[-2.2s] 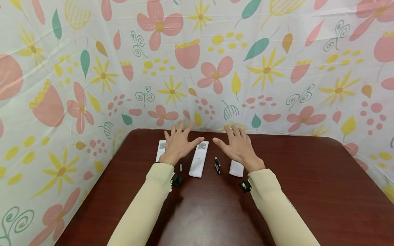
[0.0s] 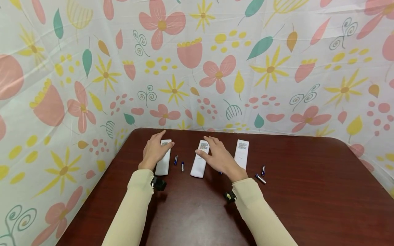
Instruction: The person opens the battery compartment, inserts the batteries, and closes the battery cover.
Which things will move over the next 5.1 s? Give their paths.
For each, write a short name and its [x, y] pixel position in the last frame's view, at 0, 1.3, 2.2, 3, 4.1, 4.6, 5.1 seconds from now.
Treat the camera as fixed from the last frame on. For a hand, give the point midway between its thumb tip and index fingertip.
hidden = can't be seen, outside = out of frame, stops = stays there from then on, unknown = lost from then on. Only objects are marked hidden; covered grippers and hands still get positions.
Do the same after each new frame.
white remote control: [164, 158] [164, 158] [162, 156] [162, 156] [160, 153] [162, 150] [161, 147]
left hand: [176, 136] [171, 142] [171, 144] [169, 144] [163, 140] [164, 137] [164, 136]
right hand: [207, 143] [192, 144] [187, 144] [193, 143] [193, 143] [186, 146] [180, 152]

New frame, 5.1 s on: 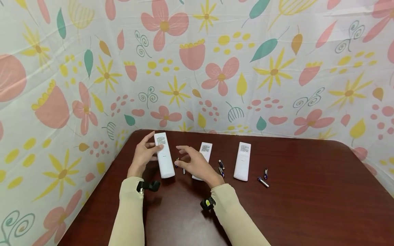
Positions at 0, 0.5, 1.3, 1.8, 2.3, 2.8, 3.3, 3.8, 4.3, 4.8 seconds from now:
right hand: [182, 155] [178, 156] [174, 160] [175, 161] [176, 161] [176, 161] [177, 159] stops

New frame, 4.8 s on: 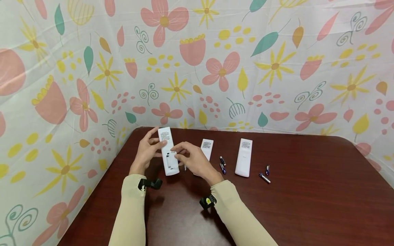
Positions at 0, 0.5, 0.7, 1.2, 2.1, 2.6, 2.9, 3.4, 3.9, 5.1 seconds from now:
white battery cover: [173, 161] [178, 167] [178, 170] [183, 180] [185, 187] stops
right hand: [179, 154] [181, 161] [182, 164] [188, 173] [189, 180] [190, 182] [191, 184] [189, 183] [186, 174] [187, 153]

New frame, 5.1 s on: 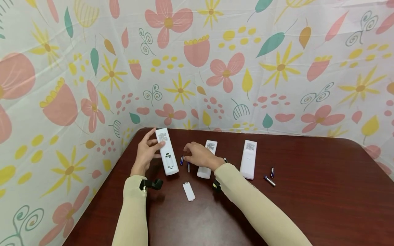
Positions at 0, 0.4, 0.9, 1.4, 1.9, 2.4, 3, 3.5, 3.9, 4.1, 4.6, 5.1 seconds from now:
blue and silver battery: [182, 161] [182, 161] [182, 159] [182, 159] [182, 160] [182, 161] [182, 155] [183, 153] [182, 155] [181, 155] [175, 160] [173, 160]
right hand: [190, 155] [188, 157] [186, 160] [187, 161] [188, 161] [187, 157] [187, 149] [187, 148] [187, 149] [186, 151] [178, 158] [178, 159]

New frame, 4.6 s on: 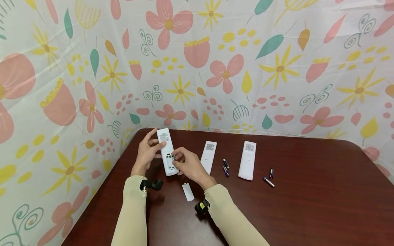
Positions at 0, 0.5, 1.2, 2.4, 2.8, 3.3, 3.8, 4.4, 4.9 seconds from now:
right hand: [178, 158] [177, 160] [177, 163] [178, 156] [178, 155] [178, 155] [179, 154] [181, 160] [184, 170]

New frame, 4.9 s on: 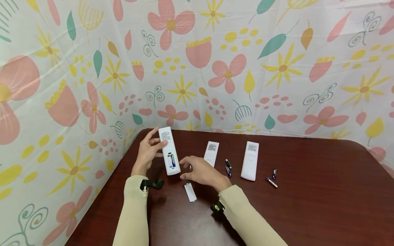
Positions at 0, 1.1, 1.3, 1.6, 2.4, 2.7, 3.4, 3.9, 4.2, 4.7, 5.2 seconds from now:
white battery cover: [190, 193] [190, 192] [190, 192] [189, 190] [189, 186] [187, 180] [182, 172] [186, 182] [187, 186] [188, 188] [189, 189]
right hand: [187, 171] [193, 191] [193, 191] [192, 190] [191, 182] [190, 176] [186, 168] [189, 178] [191, 182] [192, 186] [193, 187]

